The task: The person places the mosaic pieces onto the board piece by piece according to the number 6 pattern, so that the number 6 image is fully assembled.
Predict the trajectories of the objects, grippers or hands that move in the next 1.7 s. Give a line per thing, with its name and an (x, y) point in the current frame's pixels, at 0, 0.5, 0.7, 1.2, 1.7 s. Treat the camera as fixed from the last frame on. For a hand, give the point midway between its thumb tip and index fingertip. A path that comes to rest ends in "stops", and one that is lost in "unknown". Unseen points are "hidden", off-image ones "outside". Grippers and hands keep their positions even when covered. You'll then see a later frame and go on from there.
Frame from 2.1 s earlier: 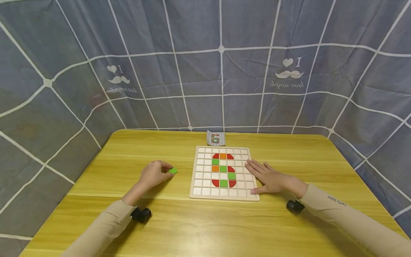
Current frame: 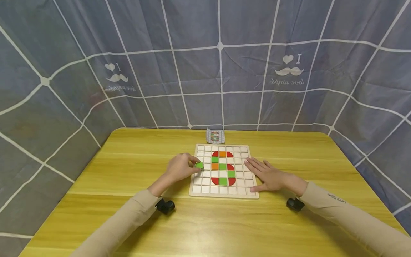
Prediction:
green square mosaic tile: (200, 166) (210, 169) (213, 172) (215, 173) hidden
left hand: (198, 167) (209, 171) (211, 172) (213, 174) unknown

